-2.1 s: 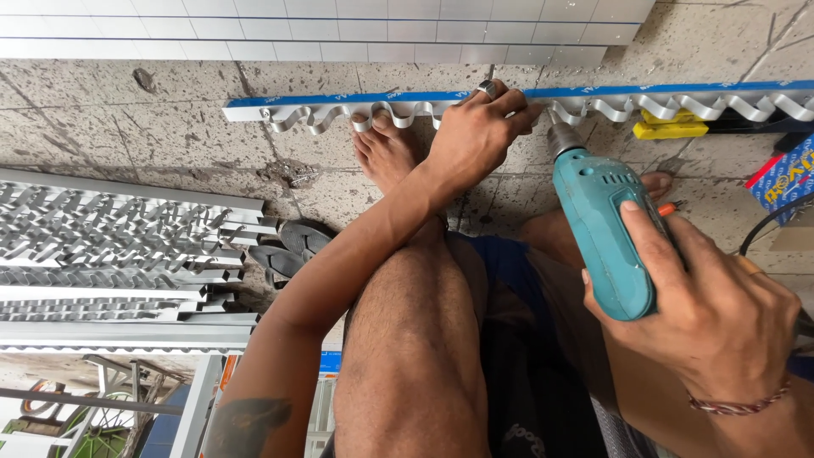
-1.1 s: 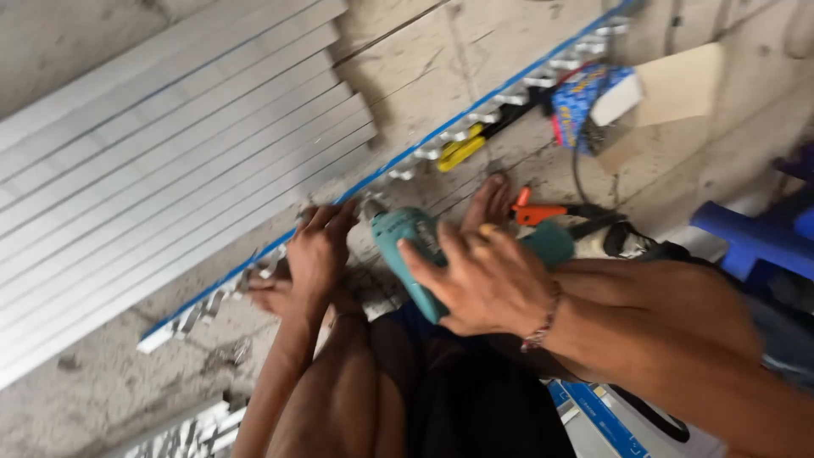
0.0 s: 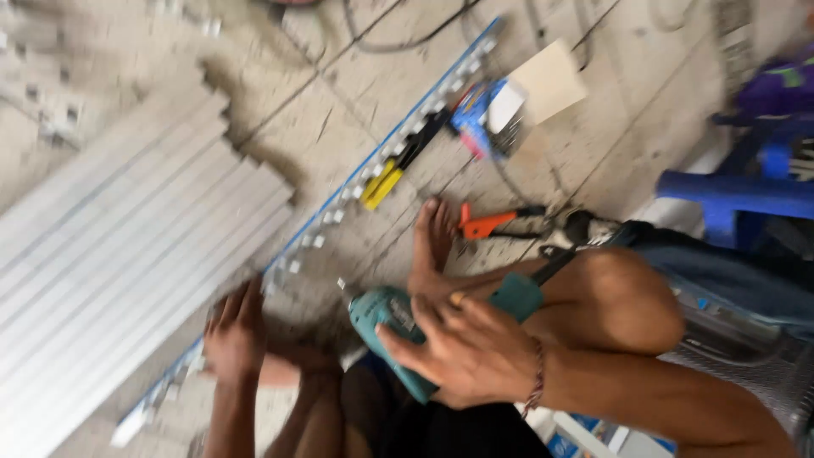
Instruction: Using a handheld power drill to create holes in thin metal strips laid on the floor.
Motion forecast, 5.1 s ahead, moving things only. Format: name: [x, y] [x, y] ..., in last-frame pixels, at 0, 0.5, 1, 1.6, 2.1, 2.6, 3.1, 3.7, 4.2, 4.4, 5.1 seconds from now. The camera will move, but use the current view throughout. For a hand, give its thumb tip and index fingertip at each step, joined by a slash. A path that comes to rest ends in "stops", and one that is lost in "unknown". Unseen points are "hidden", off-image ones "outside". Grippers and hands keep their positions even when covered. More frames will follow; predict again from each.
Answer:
teal corded power drill: [398, 333] [390, 328] [393, 301] [369, 304] [355, 287] [351, 288] [354, 289] [352, 291] [324, 274] [325, 275] [347, 270]
blue-edged metal bar with wavy strip: [318, 229] [319, 197] [298, 216] [289, 226] [286, 225] [290, 224] [286, 223] [292, 225] [318, 188] [320, 190] [346, 183]
left hand: [253, 289]/[260, 272] [267, 255]/[268, 235] [275, 258]/[266, 243] [271, 256]/[273, 244] [270, 256]/[267, 243] [271, 256]/[269, 243] [272, 256]/[267, 243] [274, 258]/[271, 245] [267, 251]/[274, 232] [277, 243]/[280, 231] [292, 250]/[300, 225]
right hand: [425, 347]/[383, 317] [431, 350]/[372, 316] [423, 336]/[388, 286] [399, 332]/[365, 289] [385, 312]/[351, 271] [381, 312]/[347, 269] [383, 311]/[347, 271] [381, 315]/[348, 272] [354, 314]/[318, 253] [357, 328]/[310, 256] [364, 321]/[337, 260]

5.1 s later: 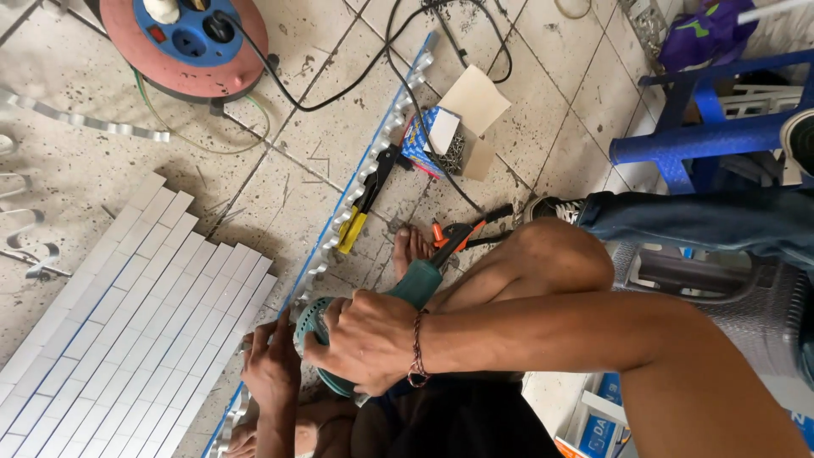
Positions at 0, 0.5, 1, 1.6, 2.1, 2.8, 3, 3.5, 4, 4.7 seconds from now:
teal corded power drill: [324, 337] [327, 340] [320, 334] [309, 340] [311, 344] [351, 373] [367, 433] [362, 363] [361, 345] [374, 325]
blue-edged metal bar with wavy strip: [318, 257] [325, 254] [329, 242] [323, 238] [315, 260] [306, 234] [282, 274] [284, 262] [308, 235] [302, 237]
left hand: [287, 330]/[287, 306] [285, 338]/[286, 312] [294, 343]/[286, 315] [279, 339]/[280, 315] [280, 336]/[279, 320] [231, 356]/[226, 330] [237, 357]/[230, 337] [246, 346]/[241, 327] [274, 339]/[272, 324] [278, 335]/[263, 323]
right hand: [352, 378]/[312, 332] [342, 362]/[314, 331] [331, 359]/[308, 332] [329, 375]/[303, 336] [345, 396]/[304, 341] [416, 398]/[328, 366] [431, 426]/[346, 421] [426, 390]/[334, 361] [402, 376]/[337, 338] [413, 364]/[355, 322]

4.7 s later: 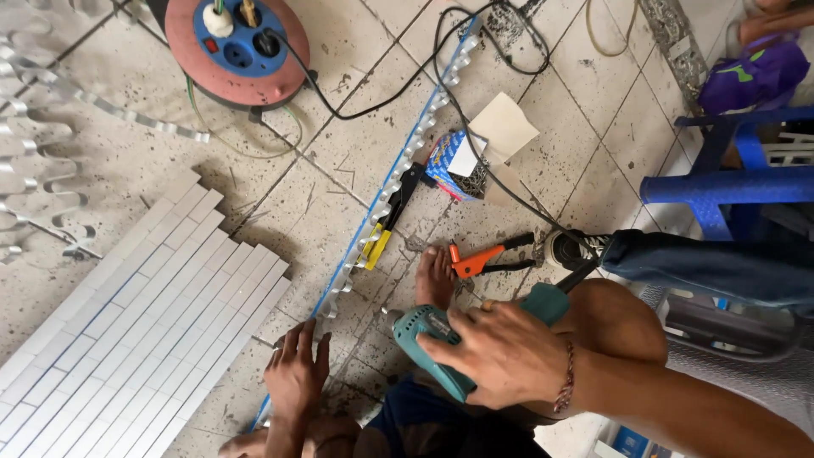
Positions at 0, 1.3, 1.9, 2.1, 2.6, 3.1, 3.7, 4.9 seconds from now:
teal corded power drill: [435, 343] [383, 349] [368, 342] [369, 339] [363, 339] [347, 338] [353, 337] [361, 330]
blue-edged metal bar with wavy strip: [359, 242] [321, 267] [321, 270] [323, 268] [324, 268] [341, 236] [353, 229] [357, 225]
left hand: [321, 335]/[309, 321] [305, 319]/[300, 307] [309, 314]/[305, 300] [310, 314]/[304, 301] [312, 314]/[306, 300] [302, 314]/[302, 296] [318, 313]/[312, 297] [321, 308]/[315, 301]
right hand: [468, 389]/[419, 337] [411, 369]/[377, 333] [394, 361]/[360, 330] [395, 360]/[360, 327] [391, 358]/[352, 329] [372, 371]/[337, 323] [395, 360]/[339, 319] [405, 370]/[348, 319]

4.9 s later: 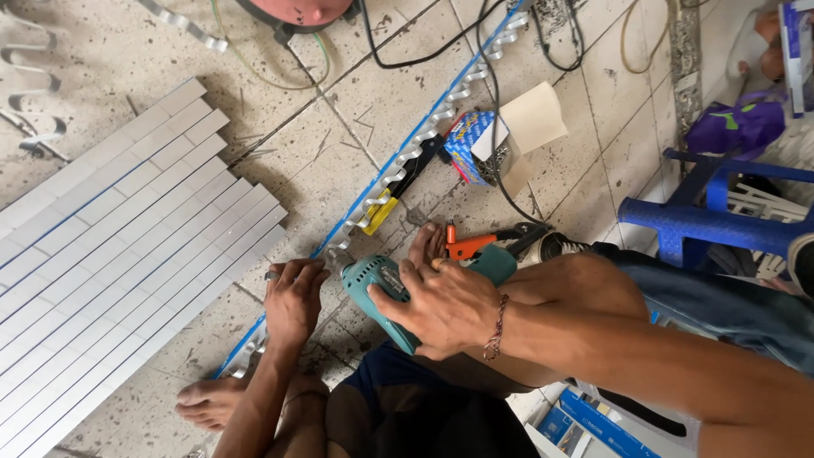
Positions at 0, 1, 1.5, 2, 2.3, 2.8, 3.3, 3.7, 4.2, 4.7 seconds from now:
teal corded power drill: [384, 296] [371, 297] [400, 340] [385, 319] [390, 327] [393, 316] [385, 311] [374, 319] [364, 318] [361, 316]
blue-edged metal bar with wavy strip: [375, 191] [352, 208] [330, 224] [372, 180] [374, 186] [369, 193] [358, 198] [326, 222] stops
left hand: [330, 272]/[323, 265] [315, 275]/[312, 271] [300, 293]/[287, 274] [299, 292]/[296, 279] [306, 292]/[301, 283] [308, 292]/[302, 282] [301, 287]/[298, 273] [287, 290]/[282, 276] stops
right hand: [423, 341]/[374, 284] [396, 318]/[360, 277] [440, 369]/[392, 319] [413, 355]/[373, 306] [409, 370]/[378, 312] [418, 361]/[381, 299] [420, 333]/[376, 296] [399, 343]/[372, 304] [390, 345]/[361, 306] [389, 343]/[358, 304]

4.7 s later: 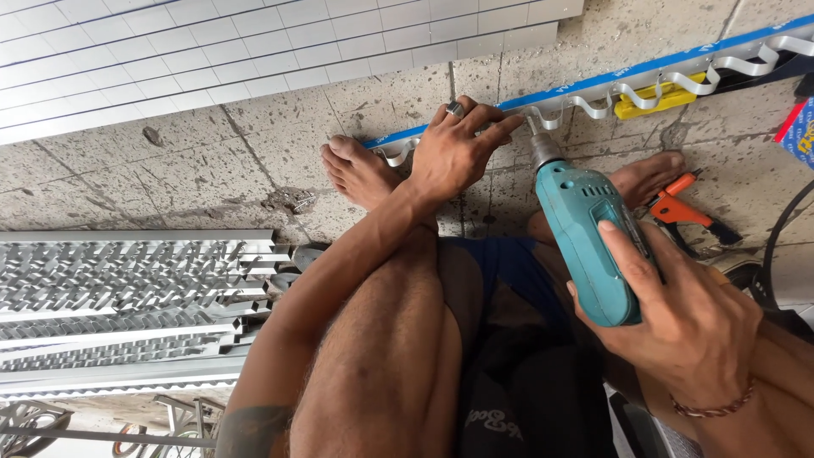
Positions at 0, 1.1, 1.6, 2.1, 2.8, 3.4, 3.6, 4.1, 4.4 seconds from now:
teal corded power drill: [590, 235] [634, 257] [633, 263] [630, 265] [646, 263] [579, 253] stops
blue-edged metal bar with wavy strip: [614, 84] [744, 76] [729, 79] [730, 79] [769, 66] [644, 90] [642, 88] [634, 88] [630, 92]
left hand: [498, 131]/[518, 111] [524, 155]/[545, 130] [519, 155]/[538, 133] [521, 155]/[536, 134] [528, 148]/[544, 128] [497, 142]/[518, 119] [493, 140]/[519, 117] [485, 139]/[516, 118] [485, 142]/[516, 121]
right hand: [591, 284]/[609, 226] [615, 330]/[648, 235] [615, 330]/[647, 238] [613, 331]/[644, 239] [607, 311]/[678, 216] [563, 298]/[606, 217] [564, 298]/[607, 215] [563, 298]/[601, 214] [562, 301]/[599, 217]

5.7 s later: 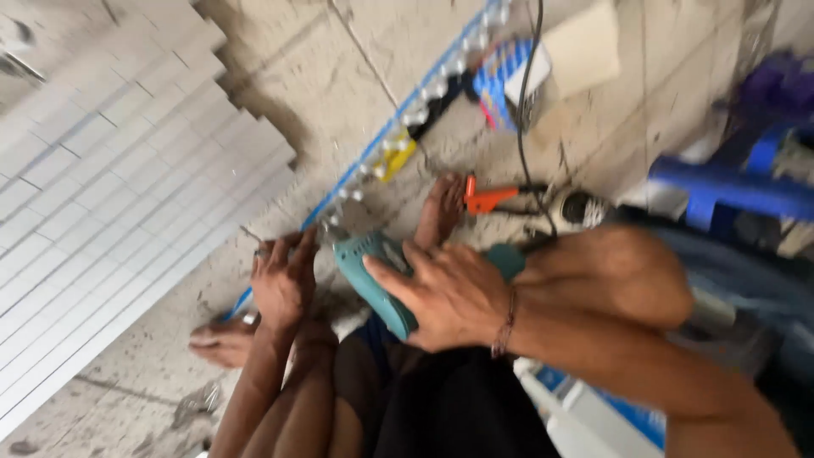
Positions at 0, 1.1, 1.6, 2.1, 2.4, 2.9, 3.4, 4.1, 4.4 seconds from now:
teal corded power drill: [378, 277] [368, 284] [362, 281] [385, 321] [374, 315] [356, 306] [348, 308] [345, 310] [341, 312]
blue-edged metal bar with wavy strip: [378, 146] [372, 146] [356, 171] [332, 190] [329, 187] [327, 188] stops
left hand: [314, 241]/[316, 226] [307, 250]/[307, 232] [301, 253]/[305, 229] [278, 283]/[260, 263] [277, 278]/[266, 262] [278, 275]/[267, 261] [278, 273]/[270, 259] [276, 273]/[274, 254] [278, 272]/[275, 254]
right hand: [407, 322]/[365, 253] [394, 324]/[356, 264] [387, 308]/[353, 258] [441, 365]/[374, 321] [429, 353]/[361, 315] [400, 337]/[343, 305] [385, 341]/[331, 300] [375, 344]/[328, 297] [376, 340]/[323, 300]

